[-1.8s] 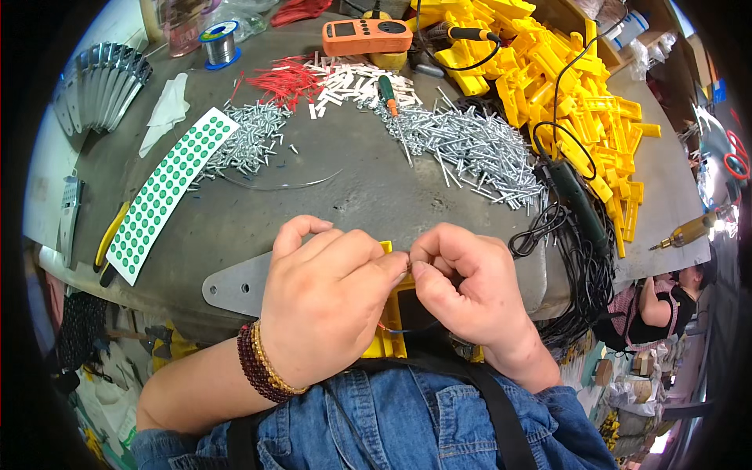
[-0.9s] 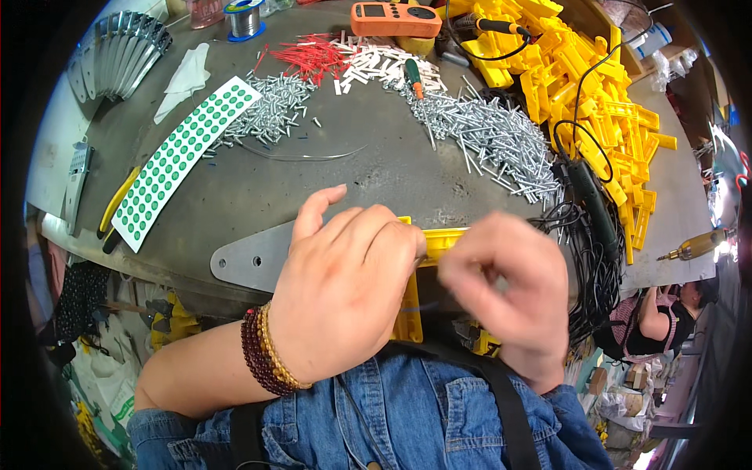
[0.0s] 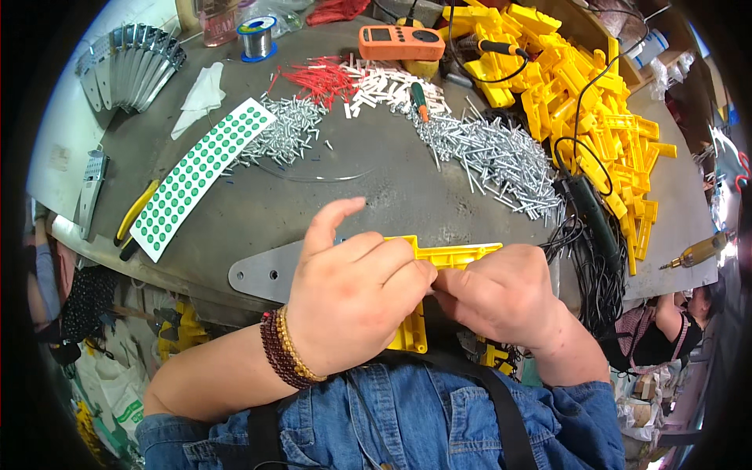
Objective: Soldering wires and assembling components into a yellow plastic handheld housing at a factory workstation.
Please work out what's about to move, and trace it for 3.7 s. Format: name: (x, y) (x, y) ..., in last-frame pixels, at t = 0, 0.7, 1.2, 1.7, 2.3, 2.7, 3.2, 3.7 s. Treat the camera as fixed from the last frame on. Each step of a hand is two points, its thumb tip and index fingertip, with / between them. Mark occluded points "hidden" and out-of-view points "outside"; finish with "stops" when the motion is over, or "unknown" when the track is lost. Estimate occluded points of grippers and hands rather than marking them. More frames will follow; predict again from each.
black and yellow soldering iron: (489, 46) (489, 46) (546, 146) (482, 161) (483, 165) (482, 165) (488, 163) (467, 170)
thin strand of solder wire: (323, 179) (330, 177) (342, 271) (361, 258) (364, 256) (367, 258) (362, 255) (359, 271)
black power cord: (555, 247) (503, 269) stops
left hand: (412, 285)/(419, 276) (324, 196)/(324, 155) (308, 276)/(310, 266) (328, 265)/(328, 256) (330, 268)/(328, 257) (335, 268)/(335, 255) (331, 266)/(335, 256) (330, 284)/(332, 272)
right hand: (445, 289)/(456, 290) (528, 59)/(533, 41) (607, 104)/(578, 97) (535, 106)/(509, 109) (545, 108)/(512, 110) (548, 108)/(512, 108) (558, 109)/(521, 107) (520, 108)/(493, 114)

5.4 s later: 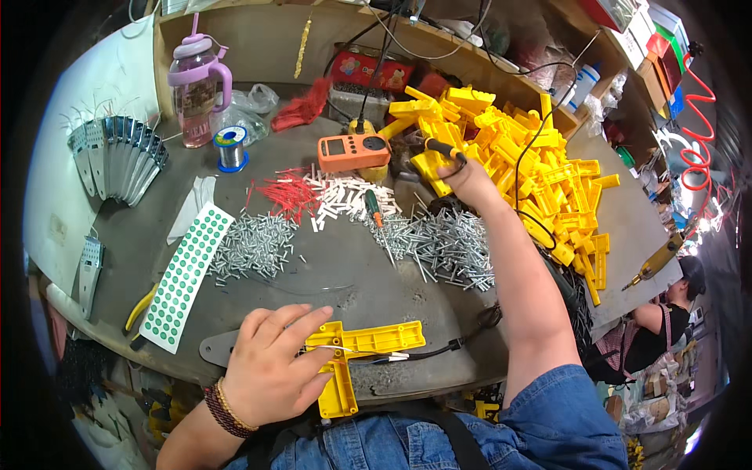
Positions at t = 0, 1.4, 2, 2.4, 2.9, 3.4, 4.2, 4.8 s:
green and orange screwdriver: (376, 216) (376, 216) (376, 216) (376, 216) (379, 214) (374, 192) (389, 308) (372, 305)
black power cord: (476, 331) (489, 299) (489, 297) (483, 298) (447, 335) (427, 362) (406, 386) (363, 383)
left hand: (326, 375)/(327, 360) (331, 372)/(322, 359) (333, 360)/(325, 353) (314, 357)/(311, 346) (296, 362)/(293, 358) (323, 334)/(322, 329) (323, 340)/(326, 336) (334, 346)/(340, 294)
right hand: (454, 168)/(457, 167) (370, 361)/(368, 346) (373, 358)/(379, 345) (364, 350)/(367, 339) (372, 210)/(391, 211) (371, 200)/(381, 201) (389, 271)/(388, 334) (346, 278)/(364, 332)

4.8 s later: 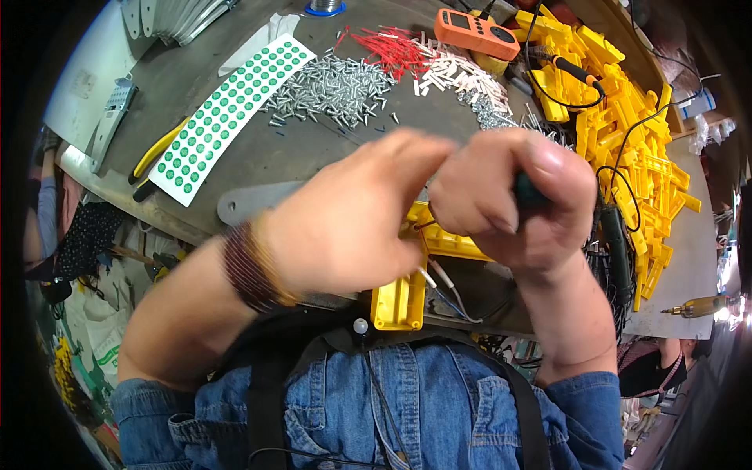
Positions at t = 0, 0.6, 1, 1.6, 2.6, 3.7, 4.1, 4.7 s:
green and orange screwdriver: (511, 194) (489, 81) (418, 72) stops
black power cord: (493, 305) (493, 305) (562, 262) (558, 250) stops
yellow plastic housing cover: hidden hidden hidden hidden (676, 91) (644, 145) (608, 283) (432, 239)
left hand: (433, 234)/(470, 164) (480, 144)/(465, 94) (427, 306)/(408, 295) (416, 271)/(430, 257) (399, 250)/(410, 226) (421, 248)/(425, 218) (414, 247)/(419, 228) (390, 205)/(408, 127)
right hand: (548, 129)/(508, 226) (575, 156)/(542, 119) (509, 260)/(512, 247) (583, 98)/(591, 90) (659, 126)/(652, 117) (636, 171)/(645, 160) (568, 283)/(558, 238) (465, 244)/(475, 189)

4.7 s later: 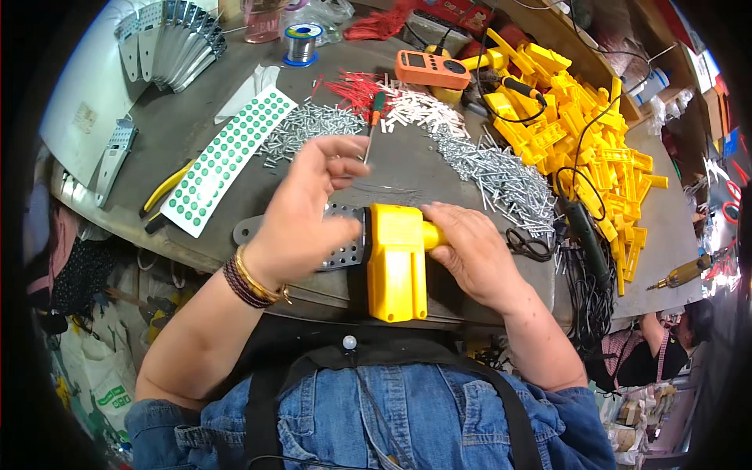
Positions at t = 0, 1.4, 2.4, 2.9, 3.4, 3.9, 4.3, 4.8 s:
long silver screw: hidden hidden (504, 243) (420, 255) hidden hidden hidden hidden
left hand: (364, 224)/(371, 162) (378, 331)/(423, 255) (443, 181)/(430, 176) (428, 214)/(448, 203) (421, 229)/(429, 218) (276, 173)/(270, 164) (262, 169)/(260, 153) (265, 167)/(261, 155)
right hand: (433, 254)/(434, 206) (413, 202)/(429, 224) (488, 256)/(490, 256) (447, 271)/(437, 260) (444, 247)/(439, 240) (368, 160)/(372, 154) (413, 325)/(411, 306) (408, 236)/(406, 215)

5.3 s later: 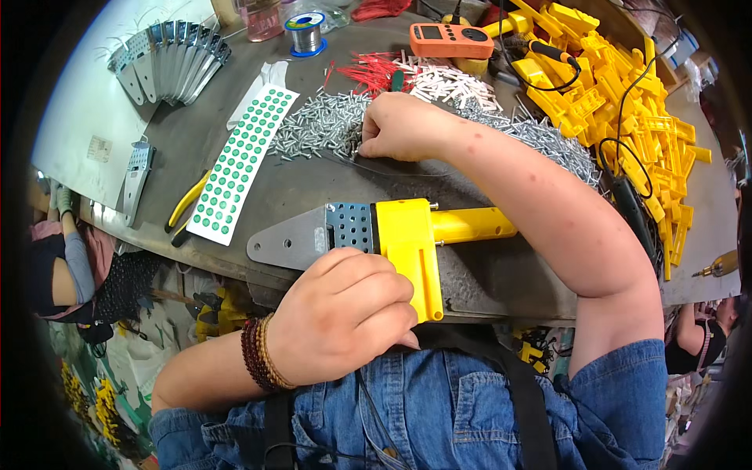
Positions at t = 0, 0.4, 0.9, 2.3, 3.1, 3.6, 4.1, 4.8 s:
dark corded electric screwdriver: (632, 214) (632, 214) (632, 214) (631, 203) (625, 200) (685, 232) (667, 265) (667, 191)
short silver screw: hidden (404, 173) (405, 200) hidden hidden hidden hidden hidden
left hand: (405, 345)/(401, 319) (410, 345)/(405, 320) (352, 156)/(347, 147) (469, 225)/(477, 212) outside unknown
right hand: (366, 155)/(376, 145) (403, 185)/(398, 173) (383, 149)/(391, 137) (629, 214)/(636, 202) (624, 217)/(634, 197) (683, 238)/(688, 179) (619, 302)/(626, 218) (630, 226)/(593, 126)

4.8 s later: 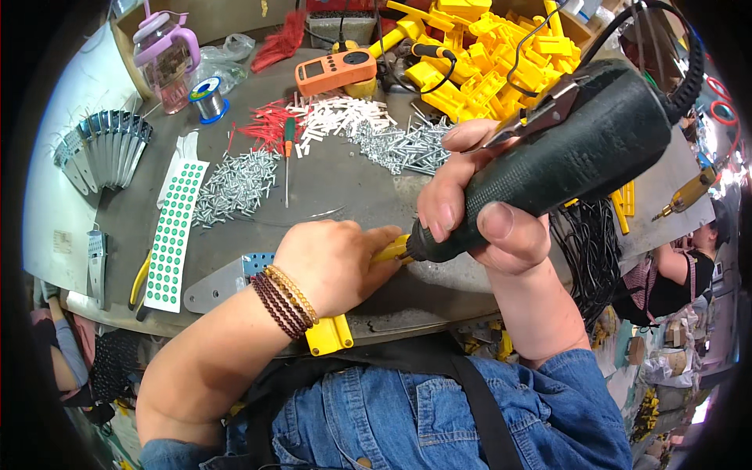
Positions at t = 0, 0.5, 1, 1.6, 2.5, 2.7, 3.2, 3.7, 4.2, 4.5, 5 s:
yellow housing base with metal plate: (259, 270) (259, 270) (259, 270) (259, 270) (259, 270) (259, 270) (259, 270) (259, 270) (287, 272) (290, 272) (300, 286)
yellow plastic housing cover: (329, 323) (329, 323) (329, 323) (329, 323) (329, 323) (329, 323) (329, 323) (329, 323) (331, 278) (336, 280) (339, 288)
dark corded electric screwdriver: (552, 159) (519, 150) (494, 117) (496, 123) (538, 335) (315, 321) (349, 284) (576, 275) (286, 79) (273, 45) (536, 236)
left hand: (393, 265)/(381, 244) (387, 276)/(373, 256) (386, 276)/(385, 242) (387, 265)/(378, 241) (379, 238)/(375, 230) (380, 234)/(376, 228) (393, 235)/(385, 230) (362, 261)/(342, 228) (339, 272)/(328, 245) (335, 274)/(326, 245) (310, 312)/(318, 250)
right hand: (493, 219)/(446, 121) (464, 213)/(429, 171) (455, 166)/(401, 110) (474, 196)/(405, 129) (417, 449)/(363, 386) (329, 426)/(310, 351) (339, 442)/(287, 322) (435, 419)/(395, 385) (284, 222)/(282, 169) (309, 177)/(249, 154) (588, 230)/(568, 193)

